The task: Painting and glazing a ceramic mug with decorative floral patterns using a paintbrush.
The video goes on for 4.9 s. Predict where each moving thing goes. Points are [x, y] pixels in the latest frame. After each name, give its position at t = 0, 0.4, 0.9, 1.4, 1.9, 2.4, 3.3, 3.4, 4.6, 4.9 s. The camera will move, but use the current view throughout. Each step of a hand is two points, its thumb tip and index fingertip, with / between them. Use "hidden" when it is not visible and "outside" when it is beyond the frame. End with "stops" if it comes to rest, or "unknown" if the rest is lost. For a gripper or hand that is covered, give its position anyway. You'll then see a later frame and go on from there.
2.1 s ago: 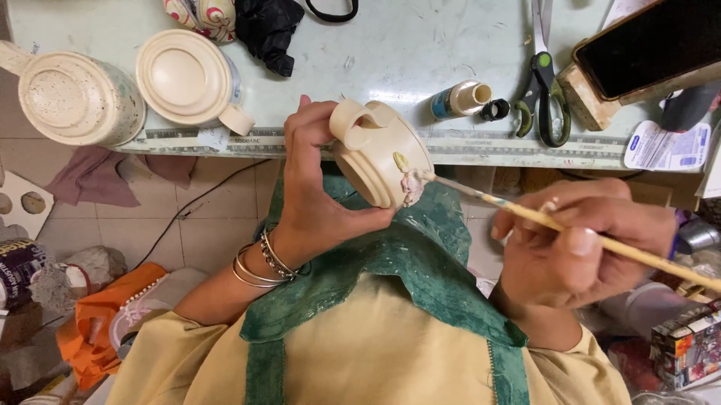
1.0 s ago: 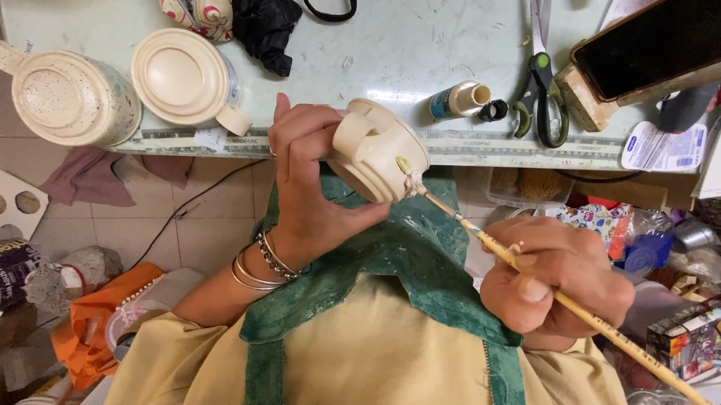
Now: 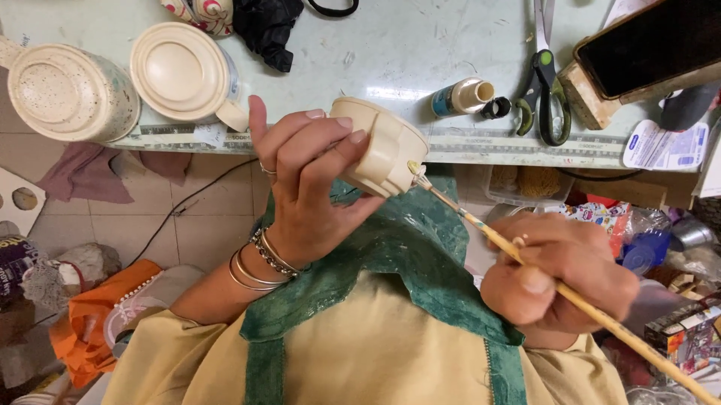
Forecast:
cream mug with raised pink flowers: [379, 146] [378, 145] [379, 147] [379, 151] [388, 161] [390, 165] [395, 166] [394, 165] [391, 157] [391, 157]
long wooden paintbrush: [550, 282] [532, 289] [525, 286] [525, 291] [555, 285] [580, 253] [578, 258] [578, 263] [574, 276] [580, 254]
left hand: [390, 166]/[359, 141] [389, 159]/[362, 140] [393, 176]/[359, 132] [394, 192]/[351, 125] [402, 213]/[358, 132] [399, 217]/[369, 127] [394, 219]/[379, 121] [394, 216]/[377, 119] [399, 199]/[365, 122] [399, 199]/[367, 122]
right hand: [535, 260]/[522, 264] [494, 256]/[526, 281] [497, 255]/[511, 260] [499, 251]/[501, 257] [526, 249]/[522, 264] [569, 235]/[533, 243] [561, 241]/[528, 252] [567, 248]/[536, 262] [551, 255]/[532, 268] [572, 243]/[523, 246]

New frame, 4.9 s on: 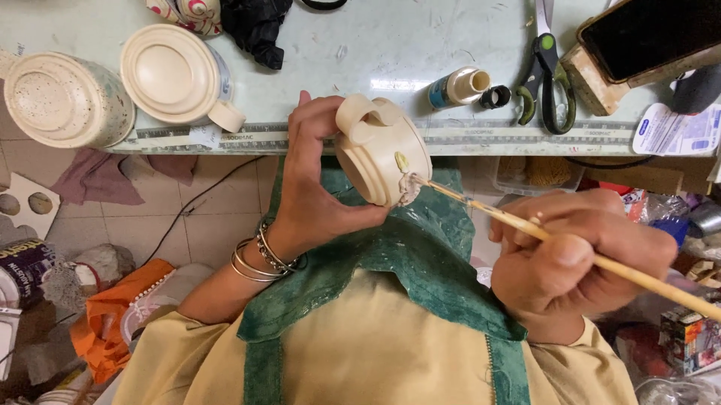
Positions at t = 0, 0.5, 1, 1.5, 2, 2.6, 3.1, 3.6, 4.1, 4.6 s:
cream mug with raised pink flowers: [383, 152] [386, 156] [397, 176] [397, 178] [398, 179] [364, 132] [356, 123] [358, 119] stops
long wooden paintbrush: [575, 249] [583, 215] [498, 179] [512, 181] [513, 181] [578, 118] [610, 91] [578, 100] [591, 84] [571, 82]
left hand: [393, 195]/[355, 117] [399, 204]/[361, 122] [398, 225]/[382, 134] [397, 228]/[382, 129] [398, 228]/[381, 128] [360, 209]/[348, 82] [358, 202]/[348, 76] [362, 196]/[346, 71] [364, 188]/[343, 69] [366, 187]/[343, 67]
right hand: [564, 238]/[518, 240] [558, 236]/[561, 202] [493, 225]/[470, 200] [505, 221]/[482, 195] [504, 220]/[485, 197] [549, 143]/[548, 127] [566, 113]/[576, 73] [554, 129]/[589, 80] [545, 126]/[599, 70] [537, 113]/[581, 58]

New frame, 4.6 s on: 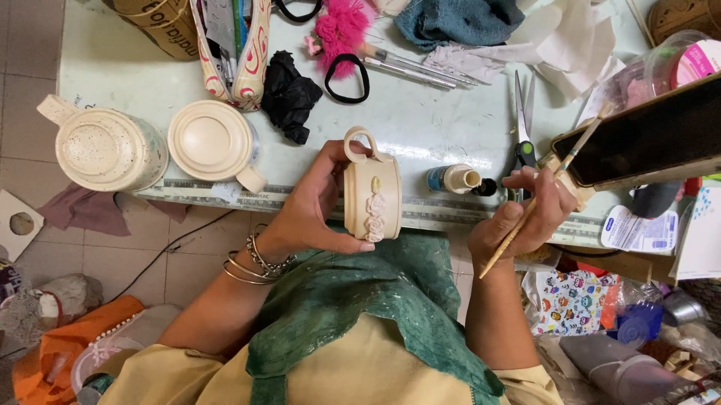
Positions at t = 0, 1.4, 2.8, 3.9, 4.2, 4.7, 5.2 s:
long wooden paintbrush: [545, 191] [479, 310] [540, 262] [536, 290] [534, 301] [524, 310] [522, 312]
left hand: [371, 258]/[362, 157] [369, 239]/[358, 154] [371, 245]/[371, 169] [372, 246]/[370, 163] [372, 246]/[369, 163] stops
right hand: [519, 211]/[552, 174] [449, 291]/[445, 281] [478, 238]/[475, 237] [478, 259]/[461, 260] [474, 261]/[452, 266] [467, 265]/[451, 262] [462, 272]/[447, 276]

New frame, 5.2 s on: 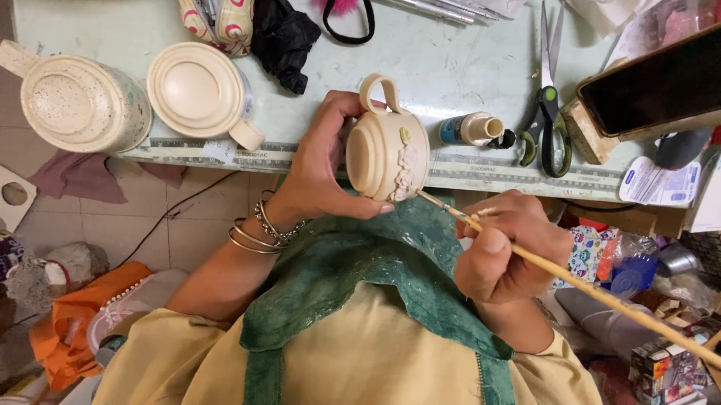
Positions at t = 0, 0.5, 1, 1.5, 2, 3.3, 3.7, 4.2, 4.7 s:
cream mug with raised pink flowers: [388, 153] [387, 149] [387, 147] [390, 145] [391, 144] [389, 141] [389, 140] [383, 134] [353, 128]
long wooden paintbrush: [558, 271] [547, 279] [529, 286] [553, 276] [557, 281] [526, 293] [532, 285] [545, 255] [492, 233]
left hand: [385, 204]/[374, 112] [387, 199]/[369, 118] [389, 195]/[367, 116] [399, 204]/[371, 119] [395, 193]/[375, 110] [395, 188]/[372, 110] [397, 188]/[373, 110] [386, 189]/[375, 98] [317, 151]/[350, 87]
right hand: [492, 230]/[470, 234] [492, 238]/[470, 236] [474, 241]/[467, 229] [476, 227]/[473, 222] [507, 239]/[496, 231] [477, 249]/[475, 237] [482, 242]/[478, 232] [532, 253]/[534, 238] [501, 248]/[495, 223]

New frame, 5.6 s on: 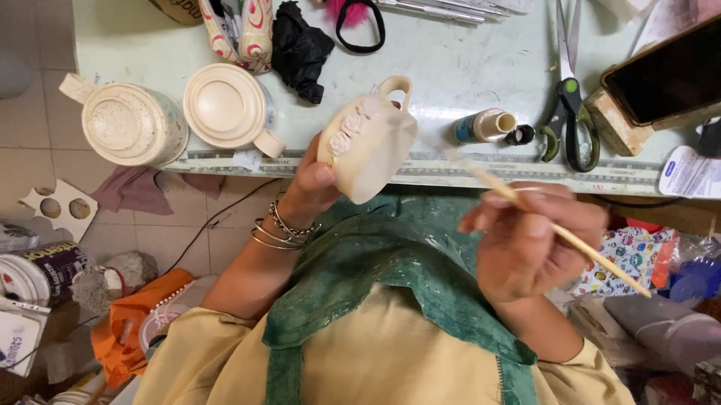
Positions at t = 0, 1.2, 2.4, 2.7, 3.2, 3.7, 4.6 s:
cream mug with raised pink flowers: [367, 144] [399, 164] [401, 170] [401, 168] [398, 165] [399, 164] [397, 159]
long wooden paintbrush: [545, 222] [579, 279] [592, 248] [591, 233] [580, 231] [579, 271] [588, 227]
left hand: [336, 174]/[377, 109] [385, 212]/[396, 112] [387, 219]/[402, 123] [385, 218]/[402, 124] [383, 217]/[399, 119] [390, 214]/[401, 118] [384, 210]/[394, 113]
right hand: [539, 217]/[533, 206] [570, 260]/[542, 253] [585, 230]/[537, 236] [596, 225]/[572, 218] [604, 229]/[587, 214] [568, 248]/[554, 271] [592, 218]/[560, 221]

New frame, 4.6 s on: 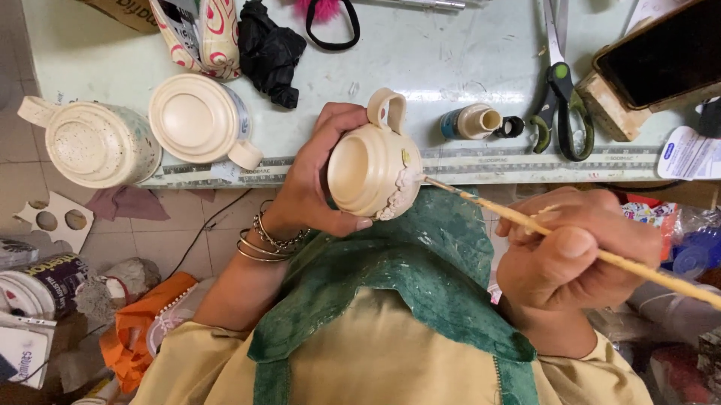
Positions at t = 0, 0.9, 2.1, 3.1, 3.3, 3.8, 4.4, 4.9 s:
cream mug with raised pink flowers: [375, 169] [373, 164] [374, 161] [341, 111] [340, 135] [355, 127] [309, 69] [322, 81]
long wooden paintbrush: [575, 244] [523, 291] [507, 306] [537, 221] [414, 139] [397, 140] [360, 82] [557, 224]
cream mug with blue leaf pattern: [199, 118] [199, 118] [199, 118] [199, 118] [199, 118] [199, 118] [228, 134] [374, 153]
left hand: [365, 224]/[369, 119] [356, 216]/[361, 117] [357, 211]/[356, 117] [275, 144]/[319, 97] [263, 152]/[325, 114] [229, 174]/[226, 160] [196, 167]/[184, 151] [309, 154]/[307, 132]
right hand: [577, 239]/[546, 233] [527, 285]/[528, 265] [528, 300]/[511, 286] [444, 282]/[461, 212] [305, 247]/[366, 167] [311, 183]/[374, 146] [271, 134]/[328, 58] [500, 185]/[568, 167]

